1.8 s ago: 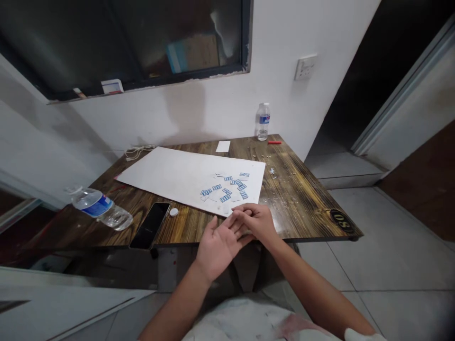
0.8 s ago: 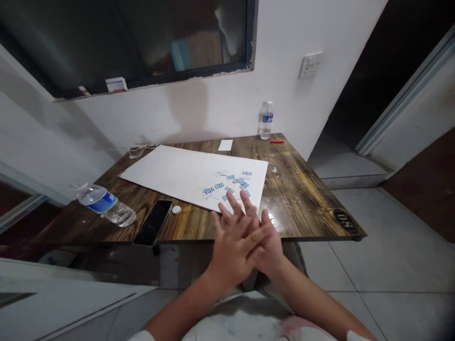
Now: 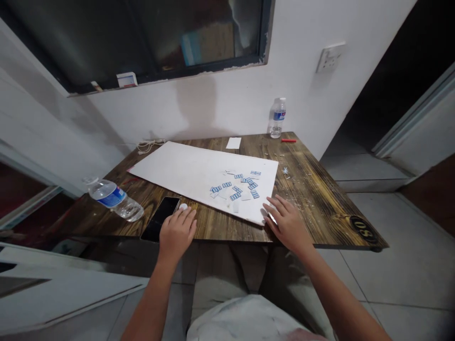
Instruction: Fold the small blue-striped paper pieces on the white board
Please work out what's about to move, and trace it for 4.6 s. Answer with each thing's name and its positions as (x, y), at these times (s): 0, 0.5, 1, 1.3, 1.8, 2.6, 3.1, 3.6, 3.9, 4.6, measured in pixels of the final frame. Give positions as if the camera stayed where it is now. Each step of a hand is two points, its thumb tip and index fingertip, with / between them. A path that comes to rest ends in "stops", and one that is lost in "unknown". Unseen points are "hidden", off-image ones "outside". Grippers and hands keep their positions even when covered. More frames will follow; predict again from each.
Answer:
left hand: (193, 221)/(196, 210) (172, 213)/(162, 204) (174, 212)/(157, 199) (188, 209)/(187, 204) (222, 211)/(215, 222) (213, 208)/(207, 220) (215, 209)/(209, 221) (219, 209)/(208, 218) (211, 208)/(204, 221) (214, 198)/(203, 214)
right hand: (267, 216)/(263, 206) (269, 218)/(266, 209) (270, 218)/(266, 210) (269, 218)/(267, 211) (269, 218)/(267, 211) (275, 218)/(282, 226) (270, 220)/(279, 227) (279, 220)/(281, 228) (282, 218)/(286, 226) (296, 208)/(299, 215)

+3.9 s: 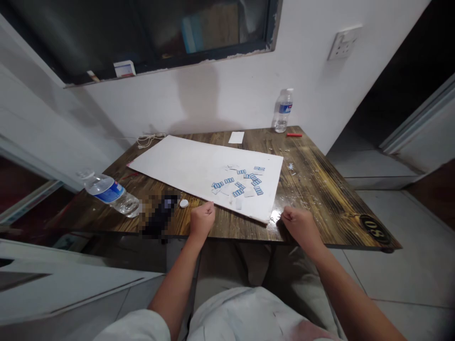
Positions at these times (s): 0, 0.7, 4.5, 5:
left hand: (212, 205)/(206, 218) (215, 194)/(205, 211) (203, 285)/(203, 281) unknown
right hand: (287, 216)/(291, 224) (302, 206)/(305, 213) (316, 290)/(326, 306) outside

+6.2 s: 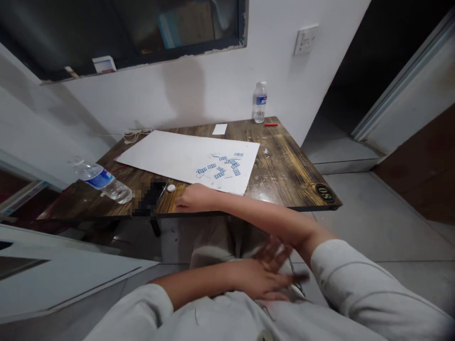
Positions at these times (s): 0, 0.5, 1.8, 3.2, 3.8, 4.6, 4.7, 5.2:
left hand: (287, 295)/(296, 267) (254, 206)/(253, 205) (184, 165)/(190, 169) (212, 164)/(213, 167) (196, 159)/(200, 161) (198, 160)/(202, 162) stops
right hand: (175, 209)/(183, 209) (202, 218)/(193, 209) (201, 286)/(202, 284) (237, 157)/(240, 154) (239, 159)/(240, 158) (243, 158)/(241, 158) (243, 157)/(241, 158) (231, 165)/(231, 162)

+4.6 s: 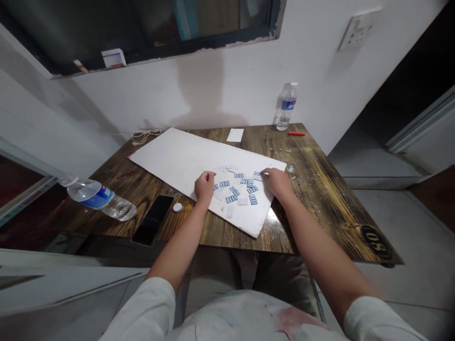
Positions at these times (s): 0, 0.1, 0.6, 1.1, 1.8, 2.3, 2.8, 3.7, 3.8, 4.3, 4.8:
small stack of blue-striped paper pieces: hidden hidden (252, 179) (239, 183) (228, 185) (228, 185) (237, 188) (230, 176) (231, 176) (239, 180) (239, 182)
left hand: (211, 175)/(216, 176) (211, 174)/(215, 176) (215, 174)/(219, 177) (238, 187)/(239, 184) (235, 184)/(235, 185) (234, 184)/(234, 185) (242, 190)/(243, 188) (231, 177)/(228, 175) (231, 177)/(228, 174) (238, 181)/(235, 181) (240, 183)/(234, 185)
right hand: (264, 175)/(262, 174) (265, 174)/(262, 173) (250, 182)/(250, 179) (242, 180)/(241, 183) (252, 192)/(251, 187) (253, 192)/(252, 188) (243, 187)/(245, 187) (242, 198)/(241, 202) (241, 189)/(241, 193) (243, 180)/(245, 182) (241, 182)/(243, 183)

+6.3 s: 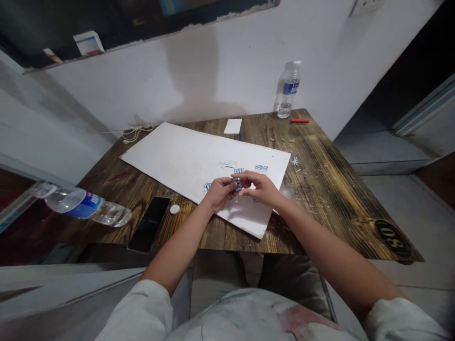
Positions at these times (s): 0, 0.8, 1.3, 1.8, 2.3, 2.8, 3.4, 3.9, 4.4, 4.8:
small stack of blue-striped paper pieces: (237, 184) (214, 169) (209, 168) (230, 177) (236, 180) (235, 177) (236, 183) (236, 177) (209, 169) (210, 168)
blue-striped paper piece: (261, 168) (261, 168) (260, 173) (238, 175) (239, 175) (237, 174) hidden hidden hidden hidden
left hand: (239, 183)/(236, 186) (215, 165)/(214, 170) (208, 164)/(209, 169) (233, 175)/(228, 184) (241, 179)/(239, 183) (237, 174)/(236, 181) (243, 191)/(244, 181) (241, 183)/(237, 182) (212, 166)/(211, 170) (214, 168)/(212, 171)
right hand: (236, 191)/(231, 178) (265, 169)/(265, 166) (267, 171)/(268, 175) (246, 177)/(244, 180) (243, 181)/(246, 186) (242, 177)/(243, 178) (240, 184)/(242, 187) (239, 180)/(244, 185) (244, 174)/(244, 175) (230, 166)/(228, 161)

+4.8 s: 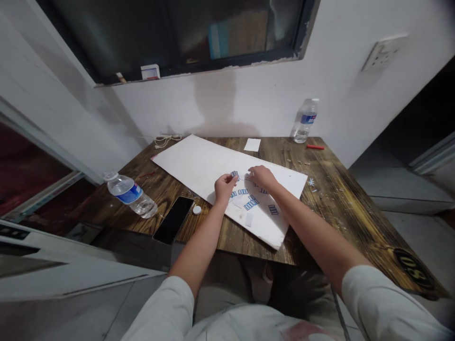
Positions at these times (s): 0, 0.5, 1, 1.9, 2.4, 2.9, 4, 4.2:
right hand: (251, 177)/(248, 172) (251, 172)/(250, 175) (245, 170)/(245, 173) (253, 173)/(252, 176) (244, 173)/(246, 176) (242, 174)/(245, 178) (241, 171)/(243, 172) (240, 170)/(243, 172)

